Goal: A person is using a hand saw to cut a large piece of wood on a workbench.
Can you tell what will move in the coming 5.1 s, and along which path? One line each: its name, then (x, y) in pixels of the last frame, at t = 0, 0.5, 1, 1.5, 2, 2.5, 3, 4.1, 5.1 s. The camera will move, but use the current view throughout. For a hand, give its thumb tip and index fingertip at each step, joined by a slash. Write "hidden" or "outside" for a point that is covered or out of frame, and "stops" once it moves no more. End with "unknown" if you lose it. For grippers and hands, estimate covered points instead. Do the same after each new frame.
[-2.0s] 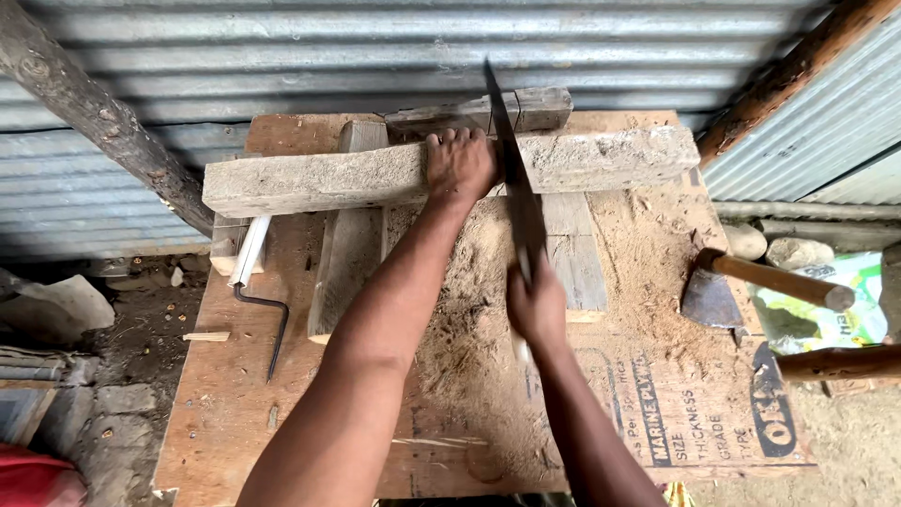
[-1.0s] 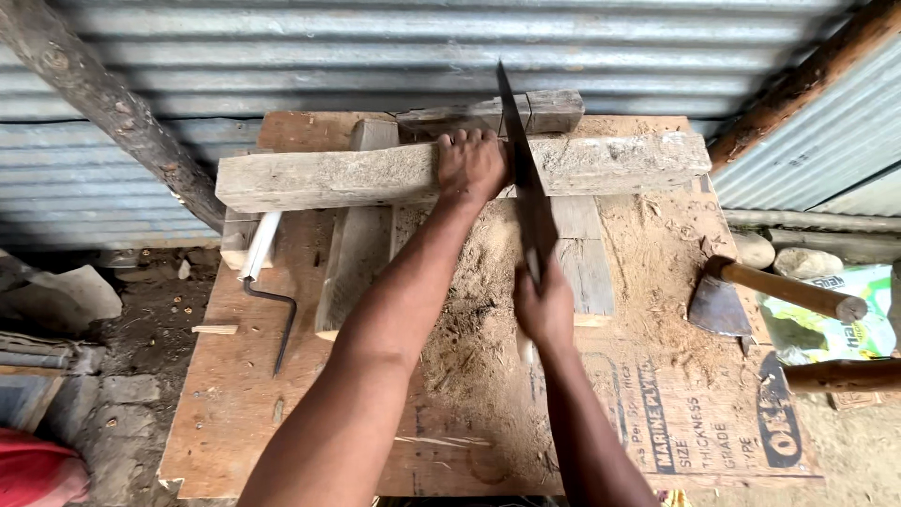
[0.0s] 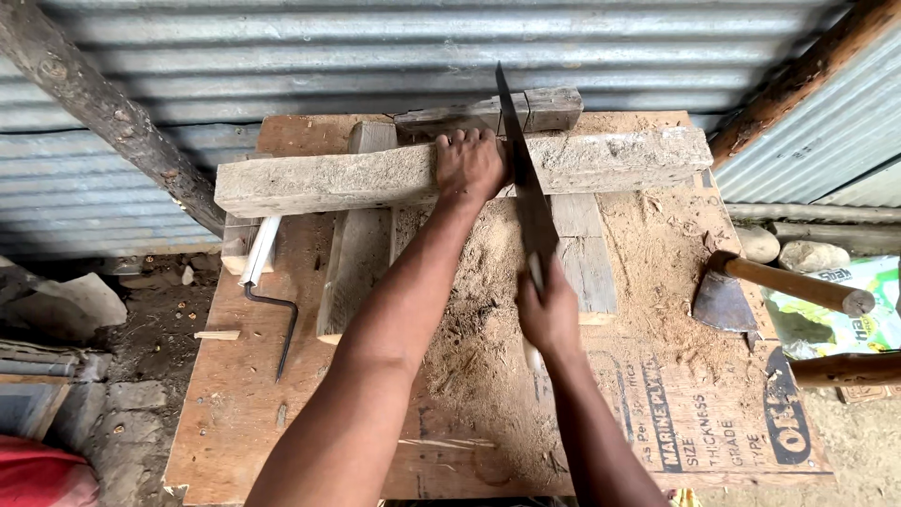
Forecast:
hand saw with white handle: (534, 215) (532, 202) (535, 209) (538, 225) (535, 206) (533, 206) (538, 220) (532, 196) (530, 201)
right hand: (522, 273)/(526, 259) (522, 256)/(520, 256) (523, 263)/(523, 263) (526, 276)/(524, 288) (520, 264)/(518, 274) (521, 261)/(519, 271) (526, 273)/(525, 280) (516, 249)/(519, 245) (515, 259)/(517, 254)

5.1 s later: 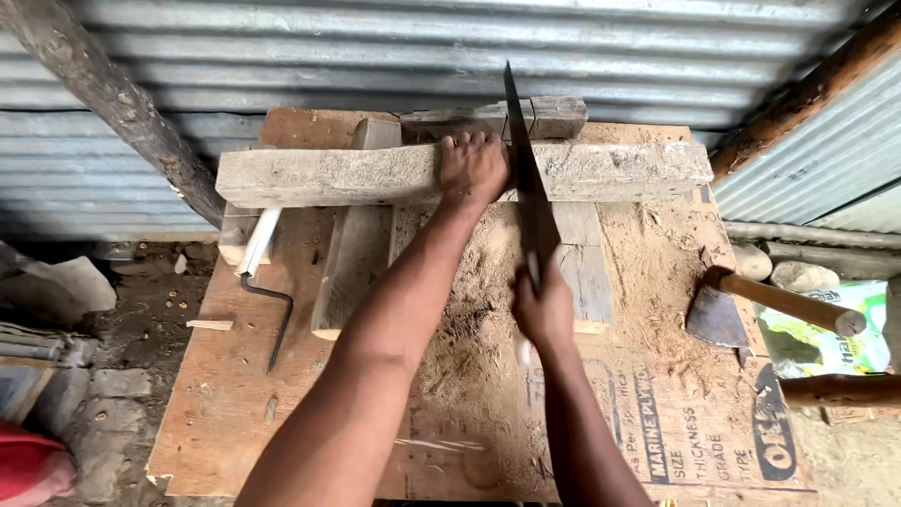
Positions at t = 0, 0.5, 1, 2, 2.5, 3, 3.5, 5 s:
hand saw with white handle: (535, 211) (537, 217) (539, 223) (539, 227) (542, 235) (539, 235) (541, 252) (531, 214)
right hand: (518, 268)/(519, 263) (527, 277)/(525, 271) (528, 277)/(526, 278) (519, 286)/(519, 288) (533, 287)/(526, 298) (534, 299)/(542, 284) (538, 307)/(537, 313) (518, 276)/(512, 283)

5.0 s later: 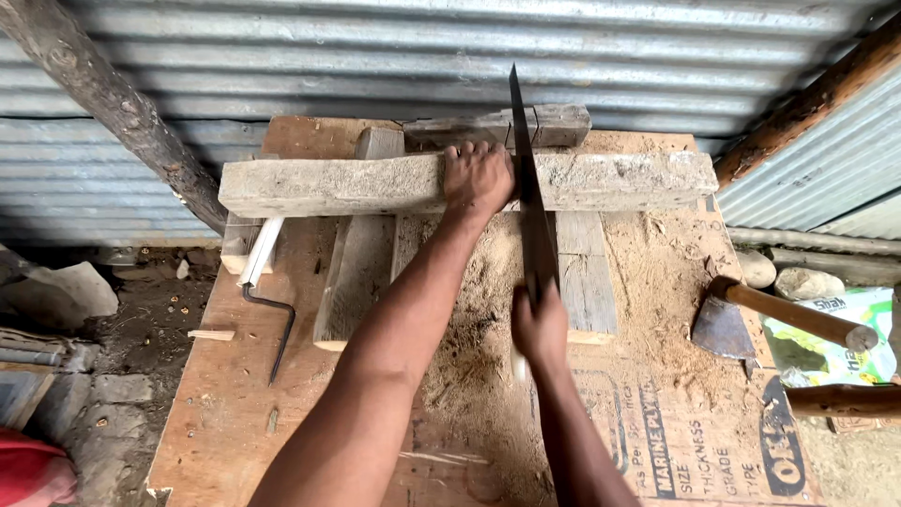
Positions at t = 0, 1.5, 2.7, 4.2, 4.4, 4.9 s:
right hand: (522, 288)/(516, 295) (528, 277)/(523, 282) (530, 309)/(525, 302) (508, 297)/(524, 292) (597, 240)/(591, 216) (539, 151)/(544, 168)

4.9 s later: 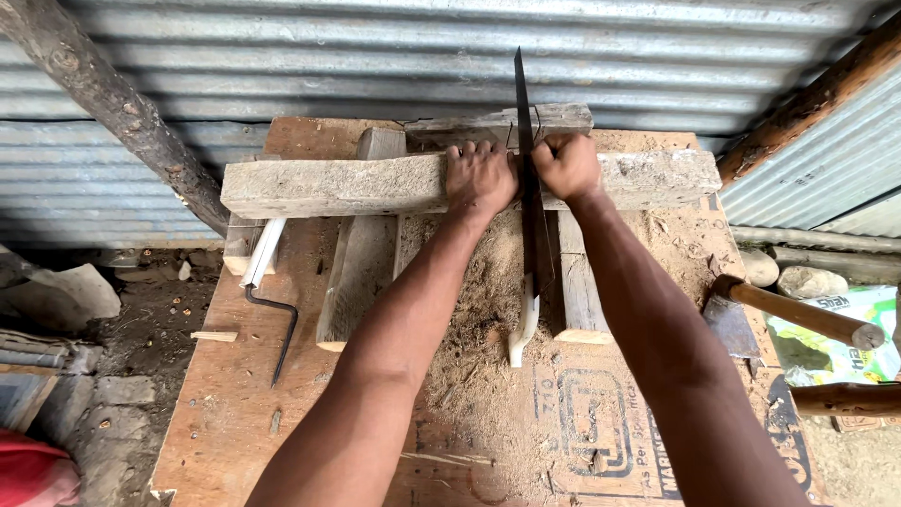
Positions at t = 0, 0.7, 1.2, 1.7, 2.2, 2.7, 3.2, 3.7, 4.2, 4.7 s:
hand saw with white handle: (532, 211) (532, 211) (532, 211) (532, 211) (532, 211) (540, 236) (536, 237) (529, 221) (536, 229) (534, 232)
right hand: (539, 150)/(544, 167) (526, 146)/(558, 98) (551, 138)/(555, 170) (543, 150)/(597, 85) (584, 174)/(591, 135) (525, 299)/(530, 280) (519, 307)/(528, 283) (509, 290)/(516, 278) (524, 287)/(534, 261) (520, 294)/(528, 272)

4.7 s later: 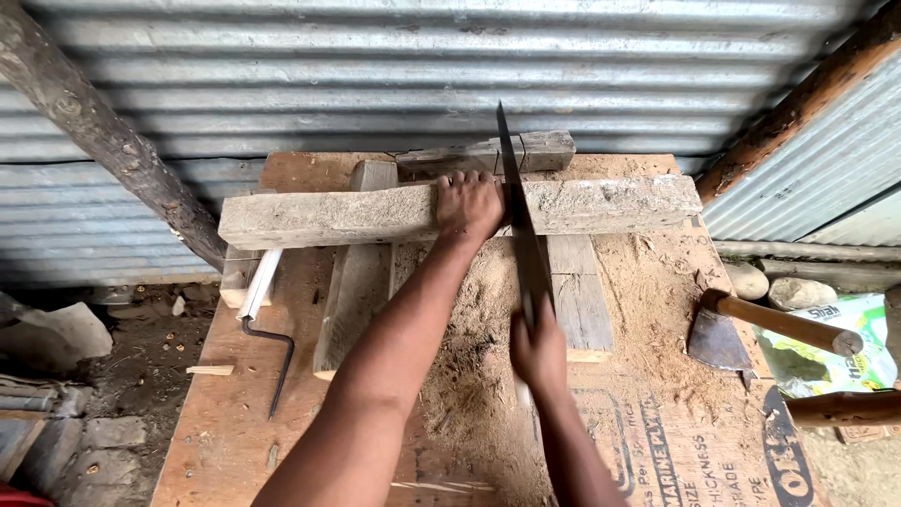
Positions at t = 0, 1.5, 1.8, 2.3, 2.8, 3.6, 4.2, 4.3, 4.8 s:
hand saw with white handle: (527, 253) (527, 247) (531, 262) (531, 260) (530, 259) (534, 281) (537, 285) (533, 255) (530, 256)
right hand: (516, 315)/(522, 292) (513, 306)/(518, 289) (521, 325)/(522, 306) (514, 324)/(518, 312) (523, 322)/(530, 294) (525, 353)/(524, 340) (526, 353)/(527, 345) (519, 310)/(527, 296) (518, 320)/(519, 316)

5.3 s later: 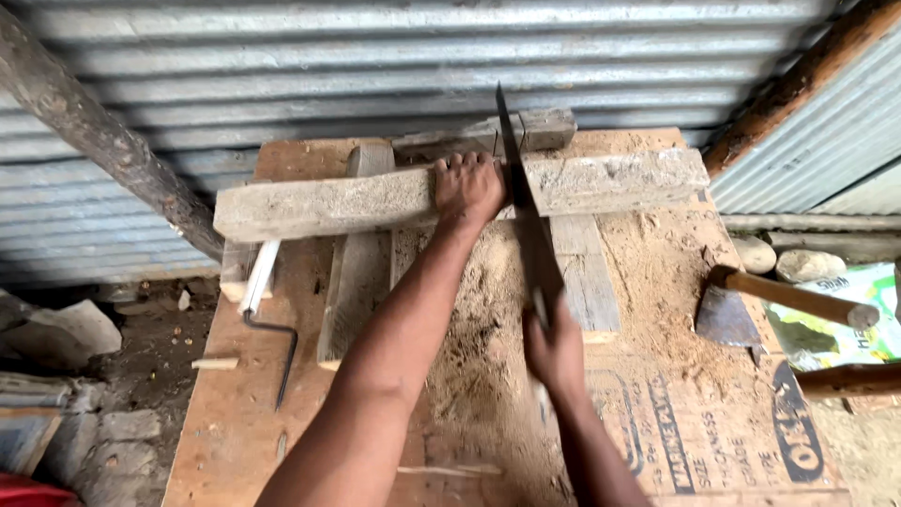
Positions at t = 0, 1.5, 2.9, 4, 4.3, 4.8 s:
hand saw with white handle: (536, 246) (528, 229) (528, 210) (529, 237) stops
right hand: (534, 308)/(536, 295) (518, 299)/(521, 301) (517, 268)/(519, 259) (514, 303)/(520, 289) (523, 296)/(523, 297) (524, 291)/(526, 286)

